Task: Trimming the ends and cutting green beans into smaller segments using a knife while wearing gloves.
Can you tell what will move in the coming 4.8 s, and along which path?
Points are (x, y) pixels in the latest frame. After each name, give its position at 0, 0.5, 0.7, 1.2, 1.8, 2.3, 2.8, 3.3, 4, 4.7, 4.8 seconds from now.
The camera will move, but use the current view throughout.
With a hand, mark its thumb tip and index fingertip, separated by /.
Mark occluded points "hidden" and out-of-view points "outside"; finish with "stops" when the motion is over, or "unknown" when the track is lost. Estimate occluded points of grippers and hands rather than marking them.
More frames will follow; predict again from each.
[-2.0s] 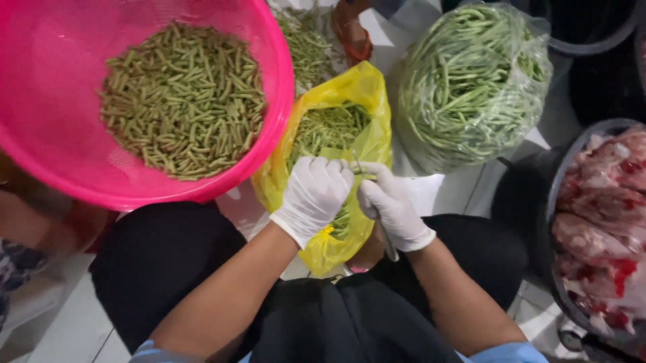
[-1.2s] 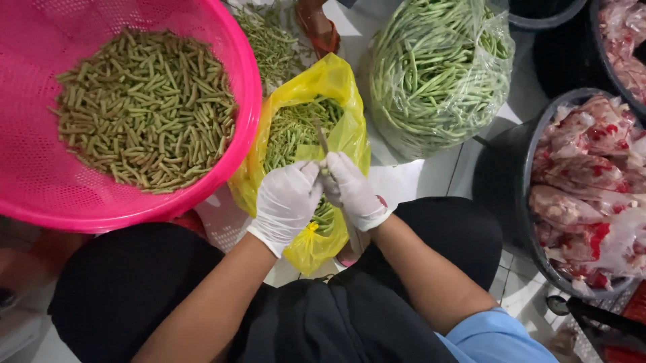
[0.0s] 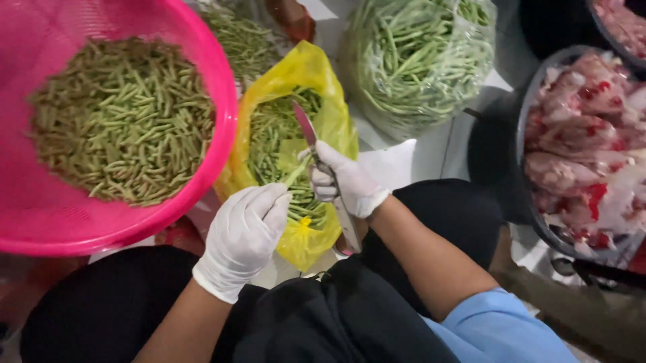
knife with pale handle: (327, 177) (316, 192) (313, 188) (322, 183) (279, 202) (218, 197) (205, 195) (188, 198) (221, 189) (365, 150) (372, 151)
green bean: (293, 176) (286, 185) (237, 166) (204, 137) (232, 164) (166, 173) (153, 166) (139, 173) hidden hidden hidden
left hand: (290, 198)/(291, 195) (268, 178)/(275, 172) (265, 167)/(267, 151) (239, 165)/(240, 147) (220, 189)/(217, 174) (174, 197)/(167, 184) (145, 191)/(141, 196) (152, 185)/(151, 174) (125, 171)/(97, 153) (303, 204)/(307, 207) (303, 204)/(305, 207)
right hand: (321, 137)/(316, 164) (319, 161)/(296, 183) (305, 151)/(292, 172) (301, 144)/(287, 136) (245, 176)/(224, 146) (175, 179)/(162, 168) (142, 166)/(153, 165) (148, 199)/(138, 175) (160, 166)/(156, 145) (376, 102)/(344, 103) (384, 103)/(351, 105)

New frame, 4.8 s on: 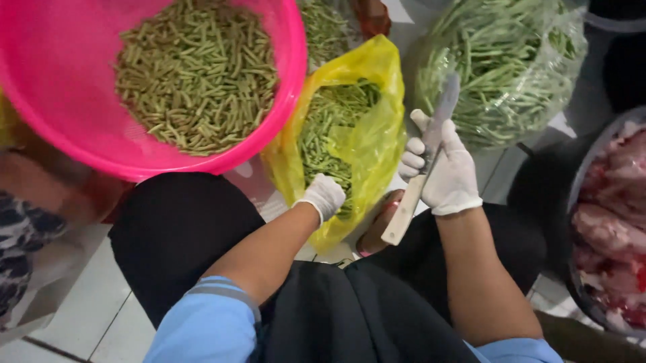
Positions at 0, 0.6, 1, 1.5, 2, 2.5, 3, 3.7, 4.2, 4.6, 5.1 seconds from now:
knife with pale handle: (424, 161) (408, 176) (389, 171) (379, 174) (375, 168) (379, 170) (367, 177) (324, 152) (253, 155) (262, 163) (375, 137)
green bean: hidden (357, 151) (350, 155) (349, 156) (303, 132) (332, 184) (335, 151) (287, 127) (228, 130) hidden hidden
left hand: (333, 198)/(334, 202) (347, 159)/(345, 151) (342, 145)/(329, 158) (345, 154)/(347, 145) (312, 132)/(312, 120) (340, 170)/(351, 160) (338, 154)/(338, 143) (271, 145)/(264, 126) (214, 152)/(209, 146) (183, 148)/(171, 124) (308, 179)/(310, 185)
right hand: (450, 118)/(415, 112) (415, 150)/(389, 136) (397, 138)/(377, 156) (388, 144)/(362, 162) (380, 135)/(354, 125) (395, 140)/(366, 148) (351, 147)/(355, 126) (320, 134)/(316, 127) (234, 136)/(226, 125) (214, 131)/(216, 121) (379, 103)/(354, 109)

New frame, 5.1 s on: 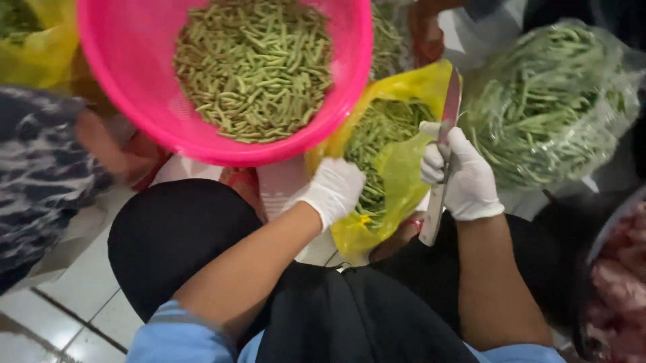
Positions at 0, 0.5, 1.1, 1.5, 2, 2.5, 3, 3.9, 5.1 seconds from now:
knife with pale handle: (442, 156) (482, 196) (475, 206) (466, 203) (459, 202) (445, 207) (508, 187) (441, 196) (364, 151)
green bean: hidden hidden (434, 183) (434, 176) (396, 155) (425, 198) (408, 140) (399, 192) (337, 120)
left hand: (350, 183)/(350, 189) (355, 200)/(355, 203) (417, 190)/(419, 186) (430, 181)/(431, 175) (411, 161)/(419, 158) (412, 187)/(438, 175) (394, 146)/(406, 126) (392, 175)/(408, 169) (306, 135)/(305, 115)
right hand: (455, 125)/(426, 125) (492, 172)/(468, 162) (489, 181)/(459, 168) (472, 186)/(447, 202) (474, 186)/(450, 208) (462, 183)/(420, 189) (549, 157)/(516, 157) (456, 169)/(426, 178) (362, 131)/(357, 124)

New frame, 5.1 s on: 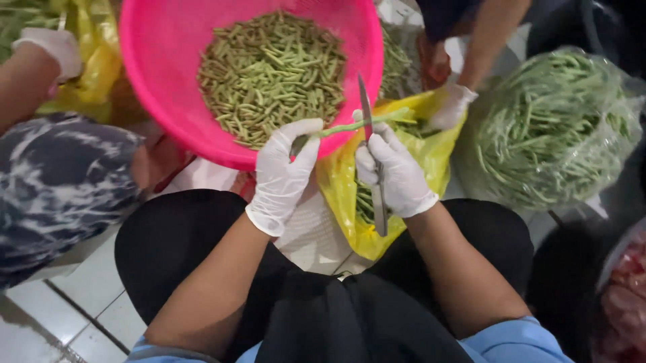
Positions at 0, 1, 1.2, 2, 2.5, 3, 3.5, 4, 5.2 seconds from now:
knife with pale handle: (372, 156) (310, 157) (310, 156) (455, 184) (505, 231) (519, 230) (461, 213) (441, 196) (441, 153)
green bean: (348, 126) (295, 118) (301, 119) hidden hidden hidden hidden hidden hidden
green bean: hidden hidden hidden hidden hidden hidden (439, 183) (438, 186) (410, 145)
left hand: (319, 139)/(320, 120) (277, 134)/(276, 126) (284, 141)/(283, 131) (364, 160)/(369, 149) (385, 205)/(385, 209) (399, 196)/(395, 190) (423, 188)/(429, 177) (429, 162)/(427, 179) (433, 131)/(440, 122)
right hand: (372, 138)/(366, 131) (295, 136)/(292, 129) (294, 131)/(296, 133) (494, 148)/(462, 137) (548, 206)/(514, 189) (573, 214)/(522, 196) (470, 196)/(453, 176) (462, 173)/(428, 190) (462, 138)/(428, 143)

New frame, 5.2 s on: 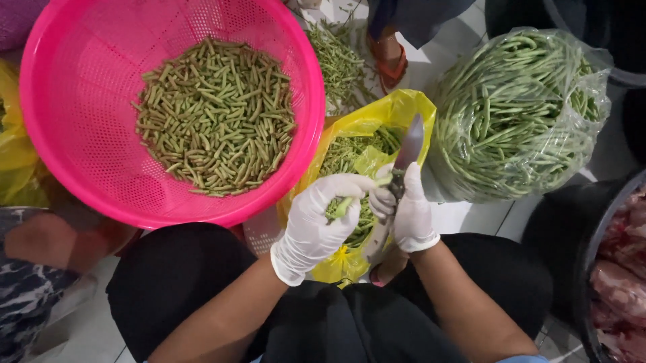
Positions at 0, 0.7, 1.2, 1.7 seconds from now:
knife with pale handle: (395, 187) (377, 215) (370, 199) (302, 195)
green bean: (353, 198) (343, 199) (276, 135) (274, 178)
left hand: (365, 197)/(367, 191) (356, 195)/(356, 190) (289, 183)/(285, 177) (266, 199)/(259, 194)
right hand: (413, 168)/(379, 178) (388, 177)/(380, 215) (364, 162)/(358, 159) (297, 181)/(283, 154)

